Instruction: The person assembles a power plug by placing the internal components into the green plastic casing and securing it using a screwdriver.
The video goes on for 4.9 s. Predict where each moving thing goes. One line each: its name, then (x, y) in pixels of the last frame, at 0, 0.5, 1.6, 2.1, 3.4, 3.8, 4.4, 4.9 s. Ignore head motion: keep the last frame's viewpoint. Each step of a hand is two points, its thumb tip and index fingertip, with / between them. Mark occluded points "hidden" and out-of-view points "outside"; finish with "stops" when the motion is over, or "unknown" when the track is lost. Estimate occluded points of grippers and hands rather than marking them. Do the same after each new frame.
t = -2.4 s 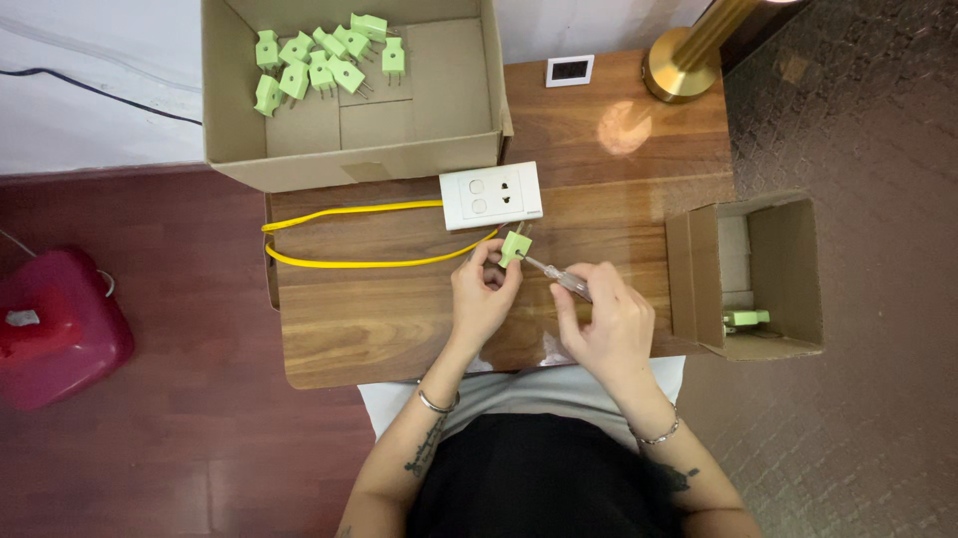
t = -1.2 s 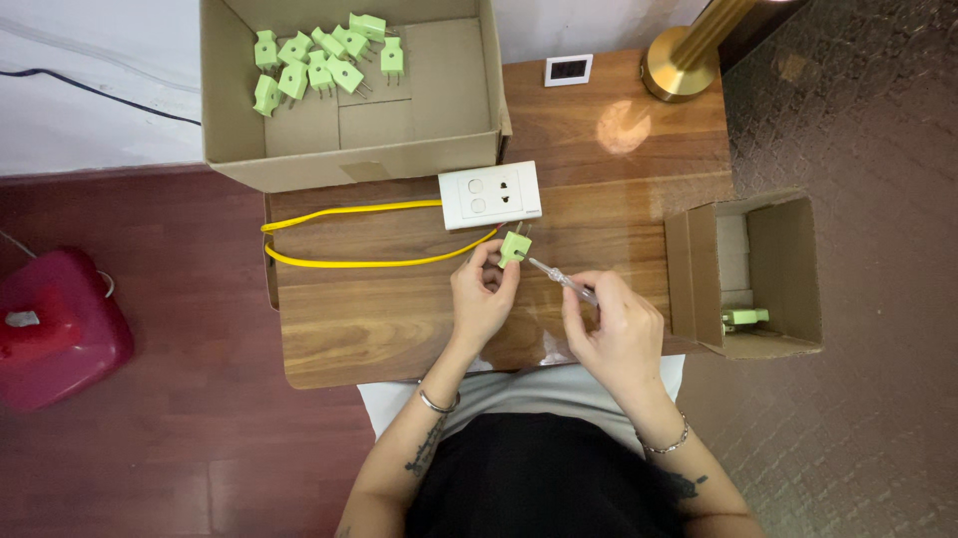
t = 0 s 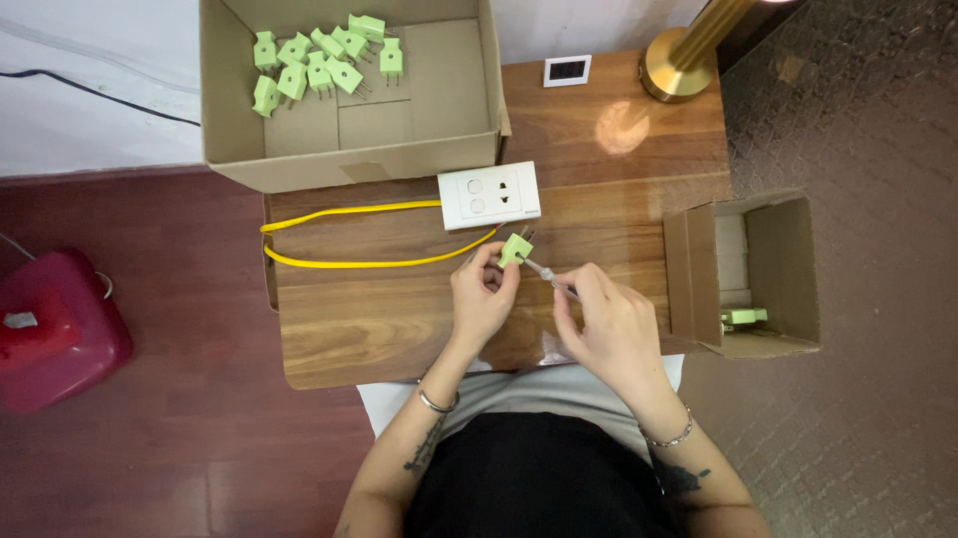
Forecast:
green two-pin plug: (515, 250) (514, 251) (516, 246) (518, 247) (676, 242) (693, 262) (721, 293) (745, 320)
clear-handled screwdriver: (554, 279) (549, 277) (557, 272) (600, 235) (583, 217) stops
left hand: (510, 265)/(509, 248) (508, 266)/(510, 251) (509, 263)/(510, 248) (514, 260)/(512, 247) (670, 250)/(668, 230) (674, 265)/(684, 268) (677, 268)/(679, 268) (634, 177)/(638, 170)
right hand: (561, 295)/(561, 288) (549, 285)/(560, 281) (554, 274)/(576, 279) (606, 254)/(617, 251) (550, 215)/(555, 201) (547, 206)/(543, 199) (553, 203)/(549, 196) (599, 215)/(603, 210)

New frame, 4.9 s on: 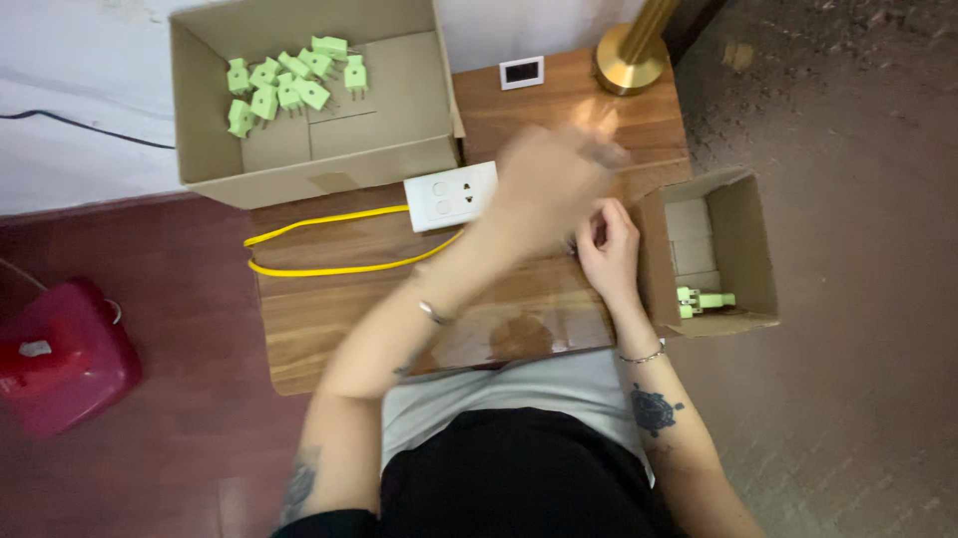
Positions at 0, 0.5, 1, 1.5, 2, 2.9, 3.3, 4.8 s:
clear-handled screwdriver: (566, 223) (566, 223) (566, 223) (566, 223) (566, 223) (566, 223) (565, 221) (549, 247)
green two-pin plug: (355, 75) (409, 112) (462, 148) (515, 183) (525, 270) (519, 267) stops
left hand: (605, 182)/(608, 176) (376, 61)/(379, 57) (395, 79)/(392, 63) (500, 207)/(506, 181) (513, 291)/(523, 263) (513, 291)/(519, 258) (531, 278)/(520, 258) (533, 283)/(516, 262)
right hand: (583, 222)/(587, 217) (604, 224)/(598, 220) (609, 228)/(601, 224) (604, 229)/(600, 224) (603, 230)/(597, 225) (601, 230)/(597, 225) (589, 235)/(586, 229) (527, 247)/(548, 239)

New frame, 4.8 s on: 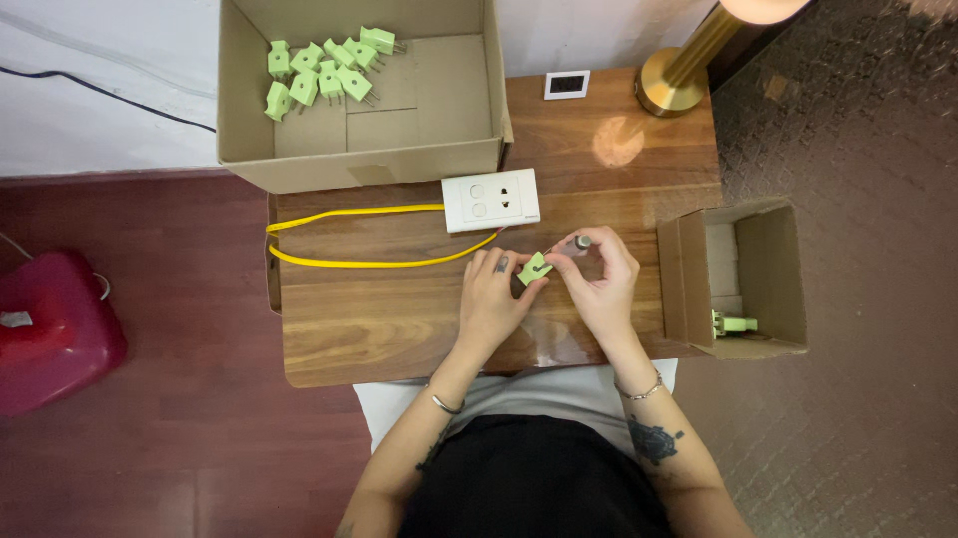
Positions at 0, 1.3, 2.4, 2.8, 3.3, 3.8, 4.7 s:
clear-handled screwdriver: (566, 251) (542, 256) (552, 257) (558, 264) (554, 256) stops
right hand: (543, 251)/(564, 243) (532, 257)/(529, 255) (560, 254)/(536, 244) (536, 275)/(551, 252) (537, 275)/(542, 233) (540, 268)/(542, 253) (549, 263)/(534, 257)

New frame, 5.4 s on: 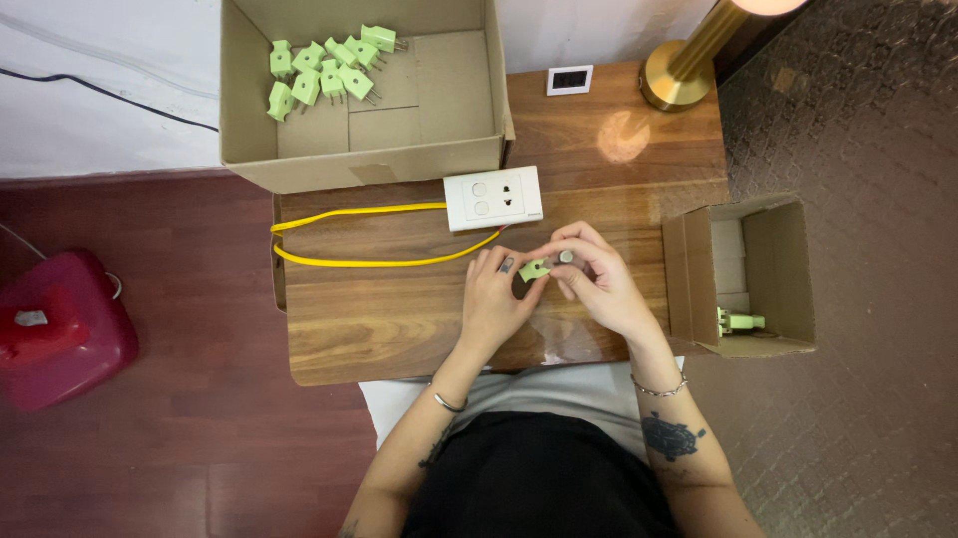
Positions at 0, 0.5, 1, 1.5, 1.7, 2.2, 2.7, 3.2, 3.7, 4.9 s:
clear-handled screwdriver: (557, 260) (561, 271) (558, 253) (560, 262) (558, 254) (554, 262) (556, 264) (615, 244) (592, 223) (596, 220)
right hand: (552, 266)/(540, 256) (538, 281)/(559, 261) (565, 260)/(543, 239) (545, 270)/(554, 256) (560, 257)/(543, 243) (541, 272)/(546, 255) (538, 271)/(544, 254) (605, 241)/(622, 231) (596, 239)/(601, 234) (573, 255)/(567, 246)

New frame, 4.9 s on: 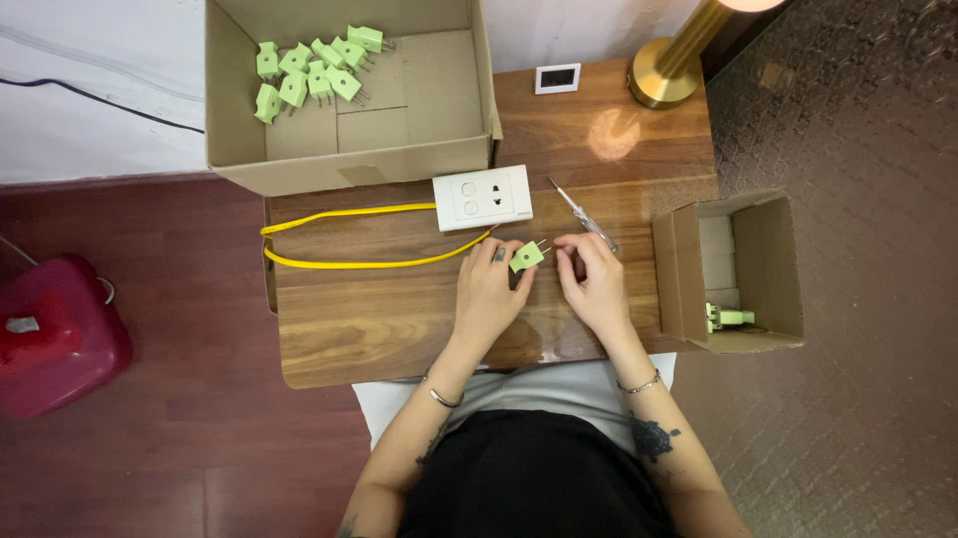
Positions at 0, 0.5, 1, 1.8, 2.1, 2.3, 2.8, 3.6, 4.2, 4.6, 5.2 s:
green two-pin plug: (527, 257) (527, 277) stops
green plug casing cover: hidden hidden hidden hidden hidden (529, 271) (544, 241) (535, 249) (534, 251) (545, 238) (546, 236)
left hand: (532, 271)/(522, 250) (531, 294)/(526, 271) (521, 292)/(520, 266) stops
right hand: (562, 253)/(555, 244) (563, 253)/(556, 244) (540, 279)/(536, 261) (529, 287)/(530, 265) (530, 287)/(530, 265) (535, 281)/(533, 257) (552, 253)/(551, 231) (550, 256)/(538, 246) (545, 256)/(536, 247) (556, 250)/(548, 242) (552, 262)/(547, 257)

